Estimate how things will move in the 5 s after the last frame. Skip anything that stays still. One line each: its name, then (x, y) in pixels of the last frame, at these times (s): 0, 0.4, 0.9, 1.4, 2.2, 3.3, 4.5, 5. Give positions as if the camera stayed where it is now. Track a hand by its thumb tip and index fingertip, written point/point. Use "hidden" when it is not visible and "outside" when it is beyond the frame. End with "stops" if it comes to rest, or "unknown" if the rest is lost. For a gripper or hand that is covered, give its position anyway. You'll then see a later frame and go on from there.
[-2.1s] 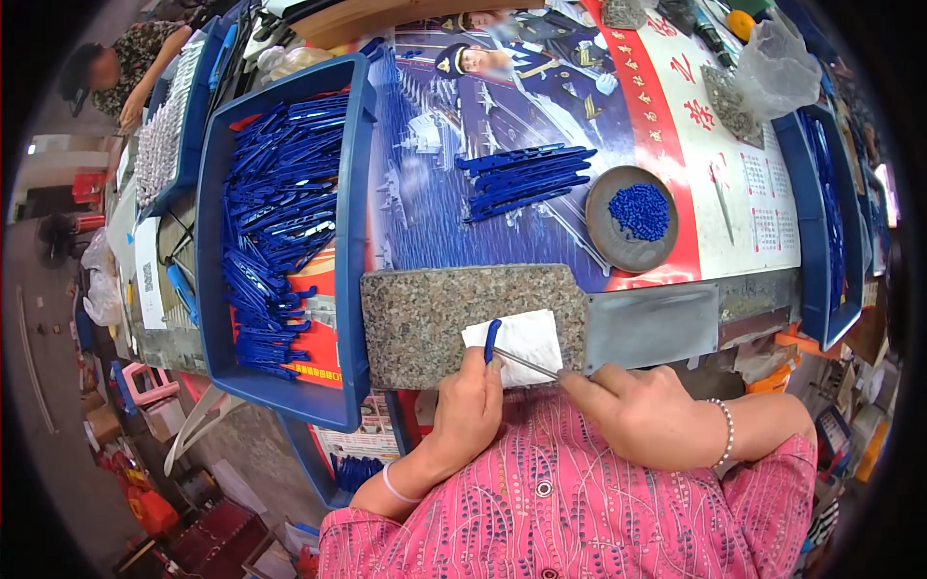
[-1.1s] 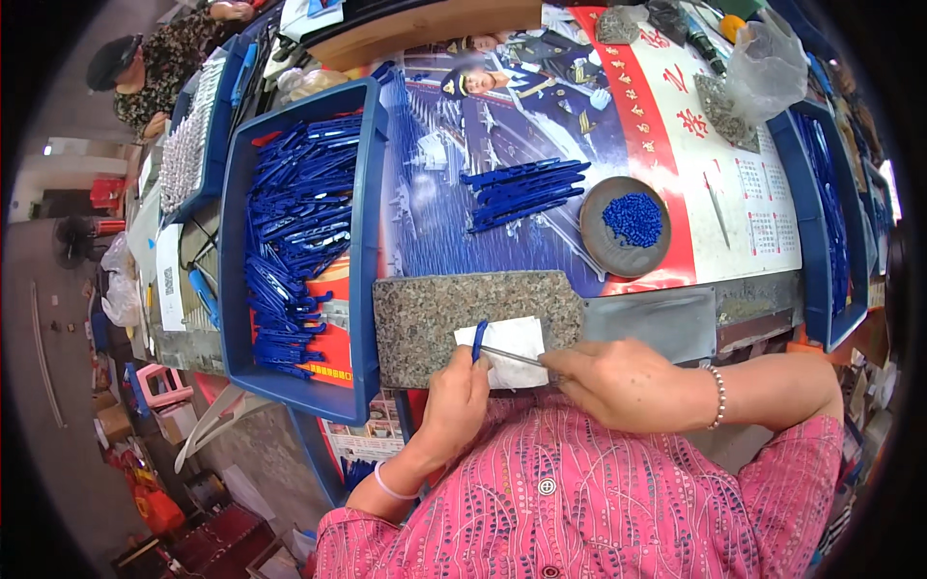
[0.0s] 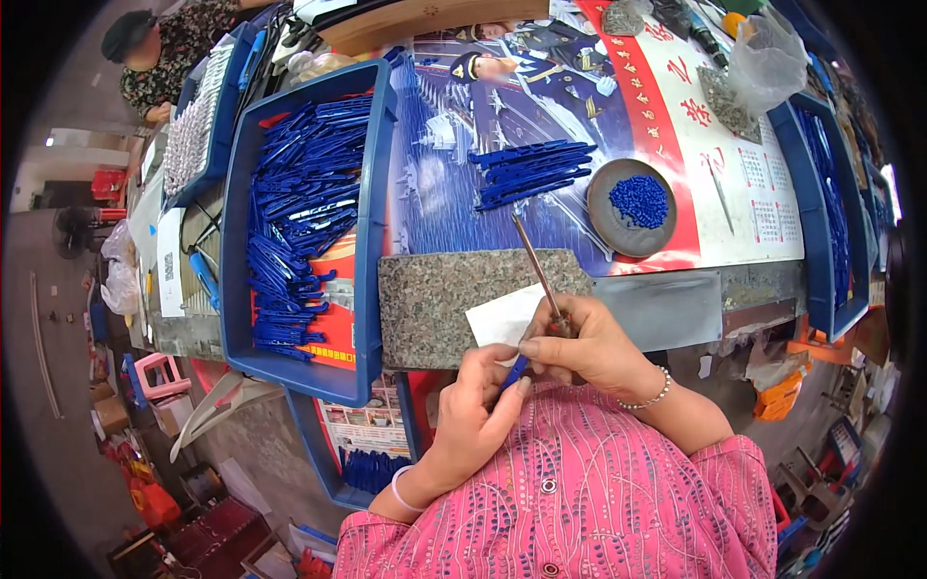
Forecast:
blue plastic eyeglass temple arm: (513, 375) (518, 368) (506, 361) (506, 351) (516, 359) (498, 359) (502, 359) (495, 380)
metal file with dark handle: (542, 278) (537, 278) (533, 278) (522, 317) (530, 342) (500, 352) (508, 348) (534, 296)
left hand: (521, 380)/(521, 368) (513, 385)/(515, 369) (505, 376)/(502, 352) (510, 368)/(510, 348) (520, 380)/(509, 344) (505, 373)/(491, 338) (506, 376)/(500, 354) (494, 369)/(504, 357)
right hand: (526, 345)/(540, 340) (524, 338)/(530, 337) (526, 345)/(521, 324) (526, 358)/(527, 337) (528, 361)/(533, 345) (507, 359)/(516, 346) (517, 364)/(521, 353) (532, 352)/(532, 341)

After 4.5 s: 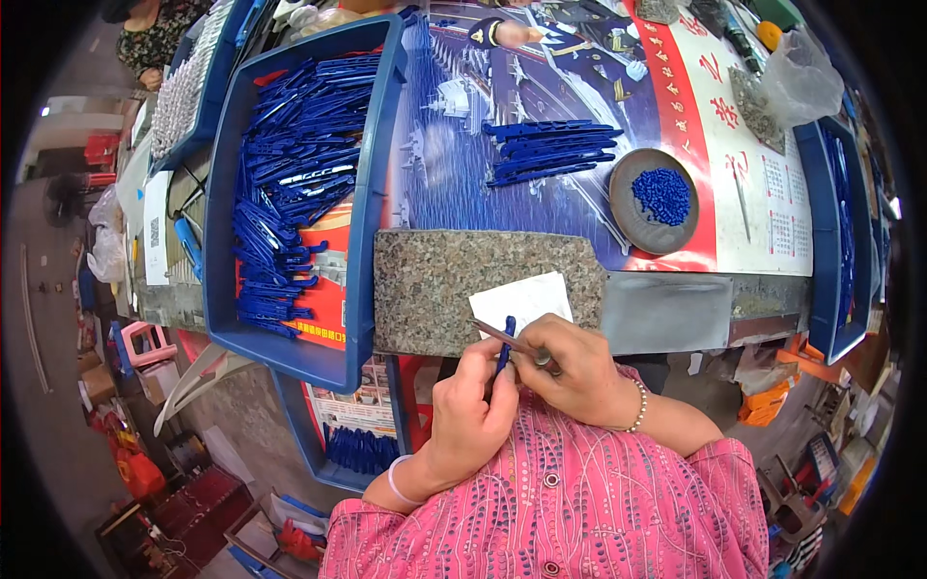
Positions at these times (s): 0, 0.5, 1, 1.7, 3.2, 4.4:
blue plastic eyeglass temple arm: (504, 352) (496, 374) (505, 391) (503, 364) (516, 356) (523, 337)
metal file with dark handle: (517, 346) (549, 291) (549, 279) (700, 215) (705, 210) (705, 210)
left hand: (508, 370)/(502, 346) (496, 363)/(507, 350) (505, 370)/(528, 373) (500, 363)/(517, 358) (516, 343)/(535, 337) (523, 348)/(530, 335)
right hand: (520, 359)/(526, 347) (539, 348)/(538, 335) (537, 342)/(526, 330) (690, 255)/(703, 220) (583, 361)/(579, 348) (577, 366)/(565, 346)

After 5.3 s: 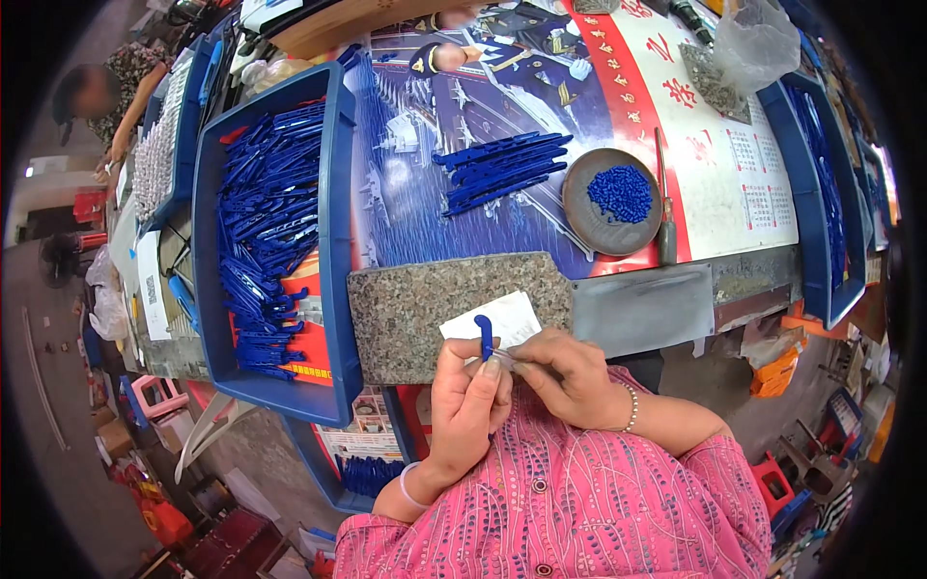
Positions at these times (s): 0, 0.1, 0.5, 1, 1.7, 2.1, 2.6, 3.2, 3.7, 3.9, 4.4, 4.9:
small metal scraper blade: (504, 355) (503, 352) (501, 357) (504, 350) (519, 343) (515, 358) (529, 354) (502, 353) stops
left hand: (492, 364)/(490, 351) (491, 362)/(490, 348) (486, 362)/(489, 340) (488, 361)/(489, 344) (497, 365)/(490, 346) (498, 371)/(488, 344) (480, 366)/(472, 343) (476, 364)/(487, 348) stops

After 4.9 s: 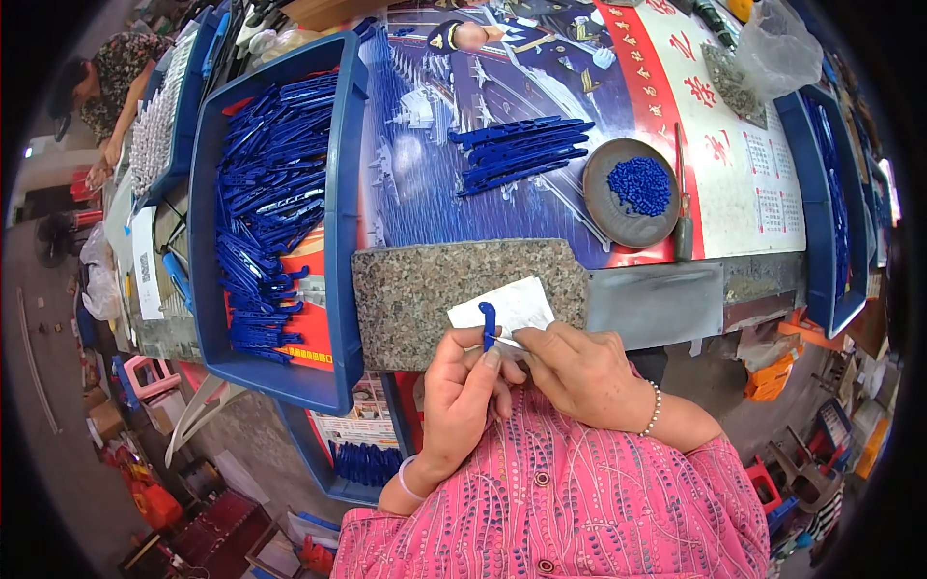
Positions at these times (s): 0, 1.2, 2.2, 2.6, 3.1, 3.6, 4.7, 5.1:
blue plastic eyeglass temple arm: (488, 342) (501, 353) (455, 340) (475, 354) (519, 369) (492, 374) (496, 359) (493, 370)
small metal scraper blade: (511, 343) (533, 353) (563, 358) (649, 356) (591, 366) (528, 375) (524, 368) (522, 366)
left hand: (490, 354)/(496, 337) (507, 363)/(499, 336) (448, 351)/(449, 329) (466, 353)/(479, 334) (518, 380)/(505, 345) (494, 386)/(478, 373) (488, 378)/(488, 351) (484, 372)/(499, 355)
right hand: (537, 357)/(526, 337) (518, 360)/(523, 341) (545, 373)/(548, 369) (636, 351)/(640, 353) (641, 391)/(644, 363) (563, 396)/(546, 372) (558, 391)/(544, 365) (559, 390)/(542, 365)

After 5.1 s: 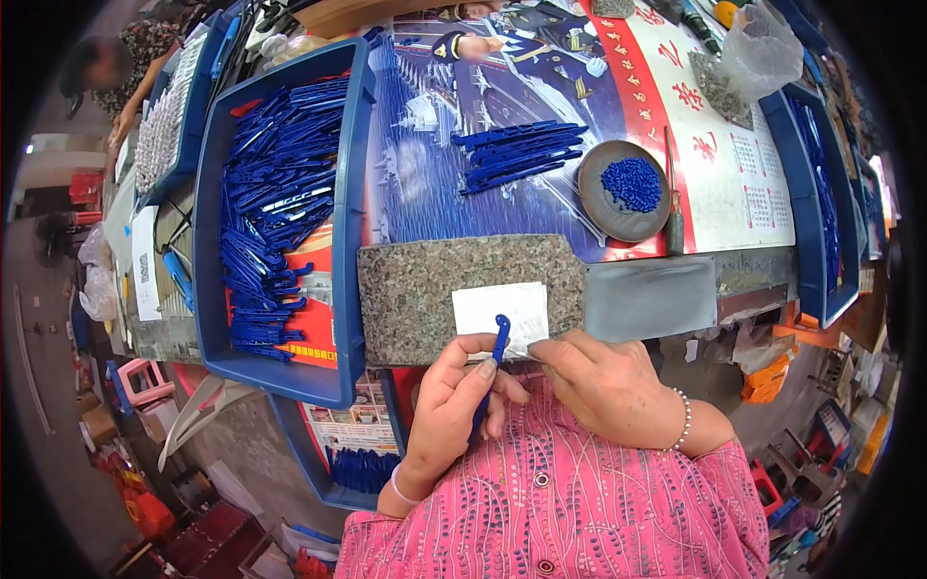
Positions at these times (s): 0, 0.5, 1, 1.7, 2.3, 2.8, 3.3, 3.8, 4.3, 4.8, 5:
left hand: (487, 362)/(501, 346) (491, 368)/(499, 349) (495, 372)/(498, 352) (493, 368)/(501, 355) (496, 374)/(497, 358) (499, 375)/(496, 365) (491, 374)/(489, 360) (494, 372)/(497, 362) (502, 375)/(491, 367) (500, 374)/(482, 360) (501, 374)/(485, 359)

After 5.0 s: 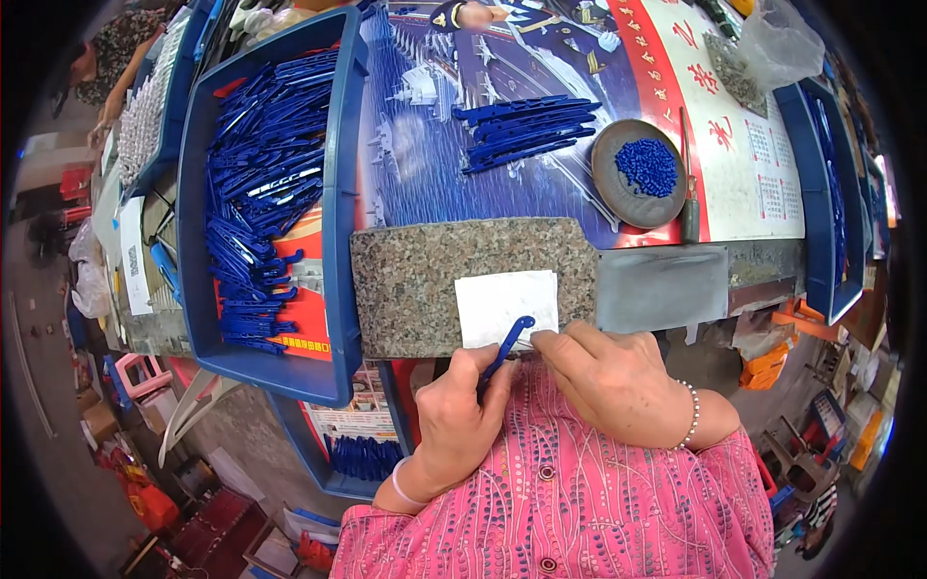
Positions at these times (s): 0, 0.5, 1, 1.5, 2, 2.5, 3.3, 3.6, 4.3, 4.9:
blue plastic eyeglass temple arm: (501, 353) (508, 348) (502, 351) (508, 348) (506, 350) (505, 350) (514, 357) (514, 353) (508, 368) (525, 373)
small metal scraper blade: (526, 346) (528, 344) (566, 339) (539, 343) (534, 340) (530, 340) (554, 345) (547, 352) (544, 357) (584, 427)
left hand: (508, 368)/(491, 352) (511, 367)/(497, 353) (508, 370)/(493, 359) (511, 368)/(497, 359) (509, 367)/(495, 354) (508, 367)/(498, 338) (514, 381)/(513, 356) (513, 372)/(517, 352) (505, 366)/(513, 358) (517, 385)/(515, 371)
right hand: (562, 372)/(548, 343) (565, 371)/(549, 345) (592, 379)/(584, 365) (565, 357)/(566, 341) (574, 367)/(574, 353) (564, 364)/(566, 351) (579, 357)/(582, 340) (573, 365)/(576, 347) (572, 368)/(578, 355) (606, 420)/(607, 408)

